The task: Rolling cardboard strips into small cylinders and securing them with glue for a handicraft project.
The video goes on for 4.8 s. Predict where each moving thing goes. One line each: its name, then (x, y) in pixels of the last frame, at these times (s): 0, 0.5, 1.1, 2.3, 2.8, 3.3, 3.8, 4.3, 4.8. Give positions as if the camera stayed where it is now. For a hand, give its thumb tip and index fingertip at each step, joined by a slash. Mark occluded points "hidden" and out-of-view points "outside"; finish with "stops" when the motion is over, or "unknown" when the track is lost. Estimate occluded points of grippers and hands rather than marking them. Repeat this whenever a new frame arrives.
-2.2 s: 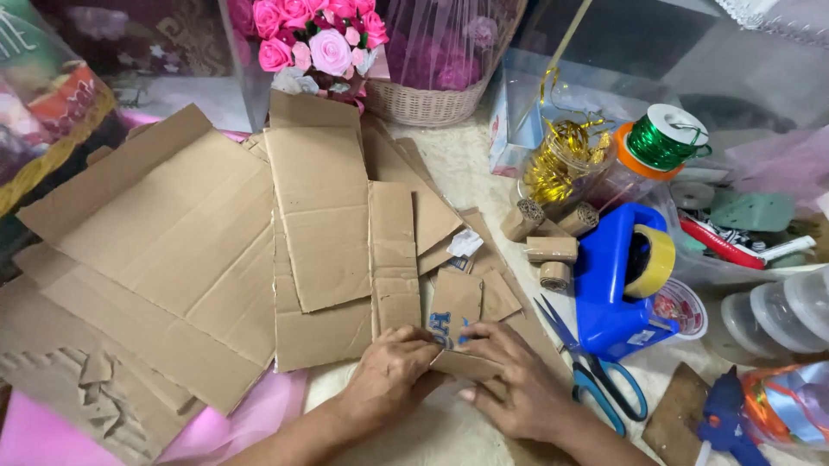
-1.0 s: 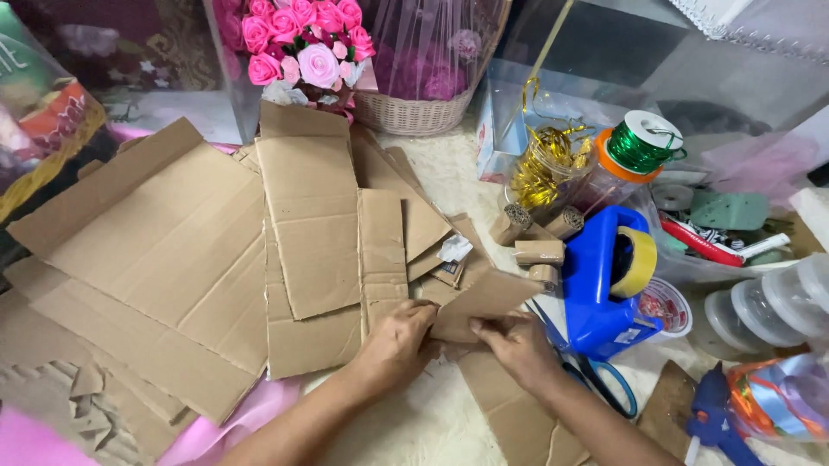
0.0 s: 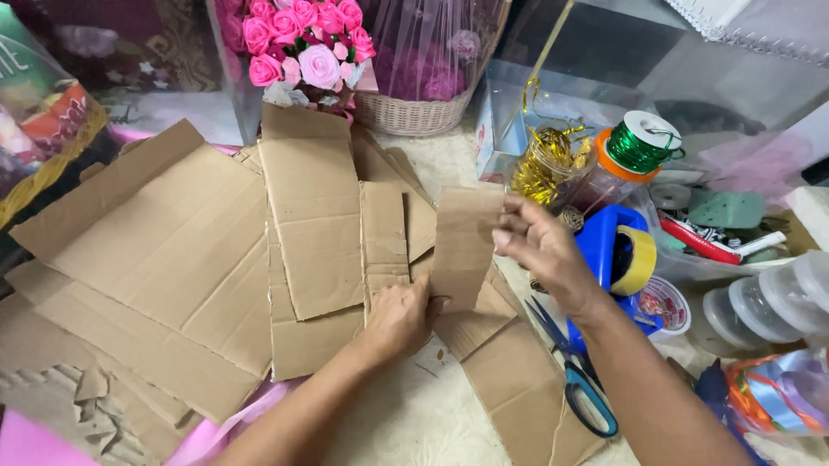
cardboard strip with blue AQUA print: (464, 252) (438, 318) (443, 347) (448, 358) (428, 342) (428, 328) (420, 293) stops
short plain cardboard piece: (477, 324) (477, 324) (477, 324) (477, 324) (486, 330) (496, 350) (468, 357) (465, 326) (425, 346)
left hand: (440, 303)/(425, 294) (405, 314)/(424, 286) (452, 429)/(443, 426) (430, 454)/(430, 456) (419, 439)/(424, 420) (417, 421)/(421, 415) (455, 417)/(436, 379) (441, 398)/(430, 366) (405, 344)/(419, 330)
right hand: (498, 237)/(492, 206) (507, 366)/(498, 358) (472, 423)/(471, 429) (463, 438)/(471, 447) (498, 342)/(485, 319) (490, 351)/(505, 331) (470, 359)/(466, 334) (486, 343)/(487, 291) (469, 384)/(454, 363)

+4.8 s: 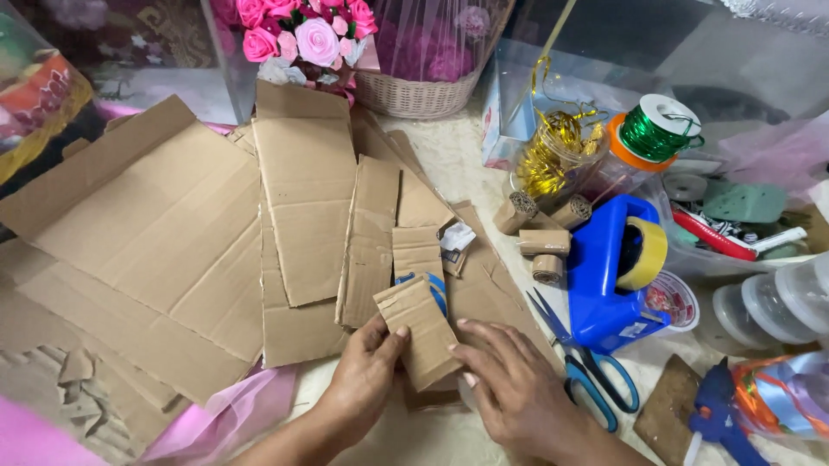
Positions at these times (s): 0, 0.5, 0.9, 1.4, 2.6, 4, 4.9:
short plain cardboard piece: (418, 331) (428, 347) (423, 335) (427, 330) (420, 323) (422, 311) (418, 292)
narrow plain cardboard strip: (369, 242) (369, 242) (369, 242) (369, 242) (369, 242) (369, 242) (371, 224)
left hand: (405, 328)/(419, 315) (403, 358)/(387, 303) (433, 402)/(433, 382) (409, 364)/(419, 367) (398, 358)/(413, 353) (406, 333)/(410, 319) (398, 290)/(403, 303)
right hand: (469, 371)/(454, 349) (461, 381)/(451, 372) (450, 380)/(451, 381) (444, 370)/(449, 369) (440, 354)/(445, 357) (447, 319)/(439, 315) (438, 305)/(438, 306)

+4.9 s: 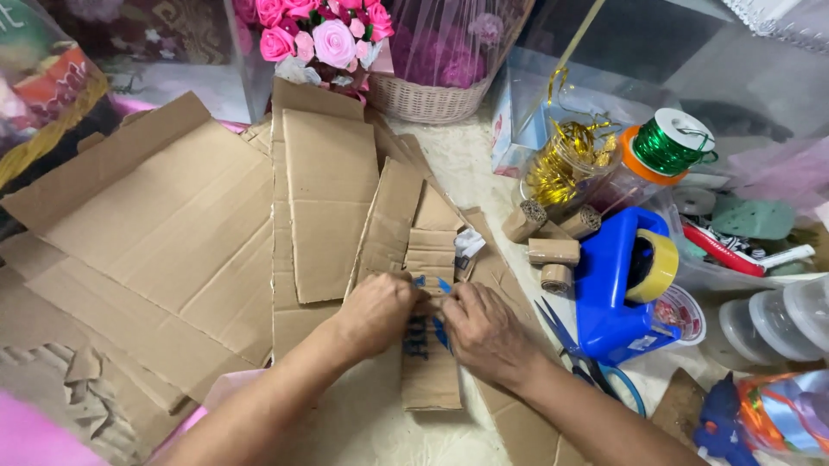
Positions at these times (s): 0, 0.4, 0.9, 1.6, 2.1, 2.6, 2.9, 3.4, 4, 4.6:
short plain cardboard piece: (429, 299) (436, 283) (441, 284) (453, 374) (434, 415) (452, 395) (470, 381) (435, 409) (434, 413) hidden
narrow plain cardboard strip: (386, 230) (378, 225) (378, 249) stops
left hand: (407, 296)/(411, 309) (413, 287)/(416, 285) (419, 300)/(417, 287) (430, 381)/(443, 340) (407, 436)/(416, 386) (418, 420)/(419, 381) (415, 419)/(419, 383) (411, 419)/(420, 384) (408, 414)/(423, 408) (421, 401)/(433, 406)
right hand: (448, 313)/(447, 313) (445, 308)/(446, 307) (452, 312)/(448, 301) (469, 382)/(471, 372) (441, 422)/(456, 419) (458, 399)/(461, 403) (485, 386)/(461, 365) (438, 412)/(458, 420) (441, 412)/(457, 419) (450, 424)/(452, 403)

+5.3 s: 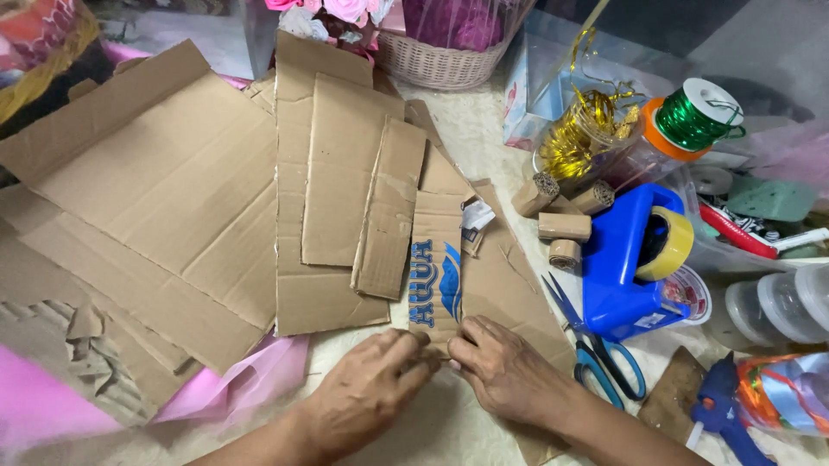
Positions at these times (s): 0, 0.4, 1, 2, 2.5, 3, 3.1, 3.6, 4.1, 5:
cardboard strip with blue AQUA print: (435, 282) (435, 278) (425, 273) (422, 288) (420, 283) (423, 277) (425, 294) (422, 331) (418, 322) (400, 295)
left hand: (420, 376)/(442, 358) (424, 366)/(435, 351) (433, 339)/(434, 345) (409, 358)/(416, 357) (427, 331)/(401, 328) (421, 330)/(415, 319) (422, 347)/(418, 337) (419, 370)/(404, 378) (414, 381)/(408, 356) (379, 303)/(375, 299)
right hand: (451, 361)/(461, 363) (449, 352)/(466, 355) (460, 357)/(456, 334) (448, 339)/(450, 350) (432, 342)/(434, 322) (438, 333)/(432, 306) (445, 353)/(437, 342) (437, 427)/(433, 376) (451, 367)/(423, 332) (428, 315)/(405, 277)

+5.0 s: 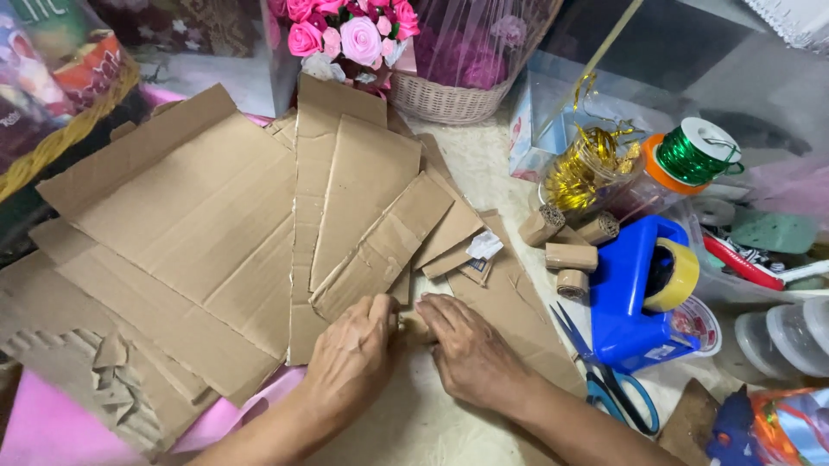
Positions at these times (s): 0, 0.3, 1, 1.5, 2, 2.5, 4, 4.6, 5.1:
cardboard strip with blue AQUA print: (412, 324) (416, 314) (503, 347) (441, 361) (436, 357) (432, 353) (449, 370) (431, 357) (446, 372)
left hand: (391, 331)/(388, 327) (399, 330)/(393, 325) (520, 371)/(534, 317) (437, 378)/(448, 337) (424, 369)/(412, 375) (426, 370)/(440, 361) (451, 401)/(477, 342) (472, 387)/(464, 355) (463, 393)/(439, 380)
right hand: (440, 344)/(418, 305) (428, 331)/(423, 306) (522, 356)/(483, 338) (508, 330)/(490, 279) (378, 324)/(362, 258) (413, 284)/(395, 239) (477, 368)/(436, 389) (484, 385)/(455, 395) (609, 414)/(628, 398)

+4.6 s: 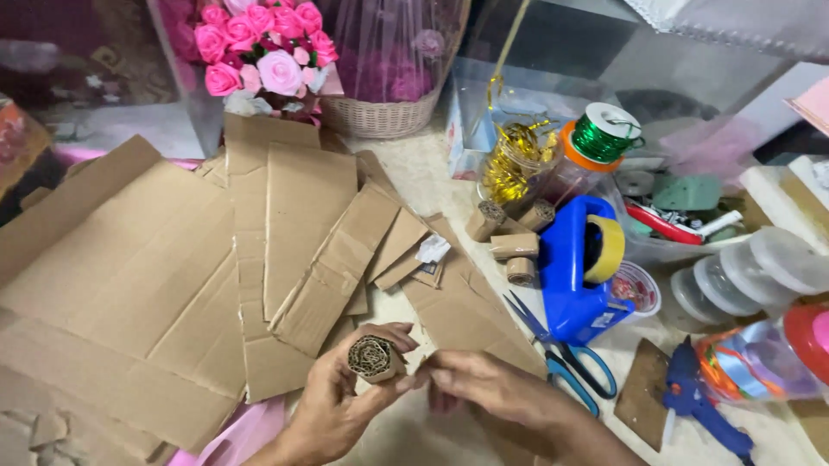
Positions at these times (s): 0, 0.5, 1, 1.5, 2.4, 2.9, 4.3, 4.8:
cardboard strip with blue AQUA print: (376, 360) (402, 372) (399, 374) (392, 370) (380, 353) (382, 359) (378, 359) (379, 372)
blue and black scissors: (557, 349) (554, 349) (507, 383) (435, 380) (435, 373) (424, 374) (445, 352) (422, 367)
left hand: (418, 380)/(407, 352) (421, 389)/(396, 382) (404, 382)/(401, 363) (390, 383)/(387, 357) (389, 370)/(370, 365) (386, 374)/(372, 363) (388, 380)/(381, 362) (398, 390)/(391, 374)
right hand: (433, 377)/(412, 392) (569, 382)/(585, 364) (495, 440)/(518, 387) (423, 443)/(466, 387) (430, 429)/(464, 393) (416, 445)/(465, 382) (437, 392)/(479, 375) (424, 430)/(457, 373)

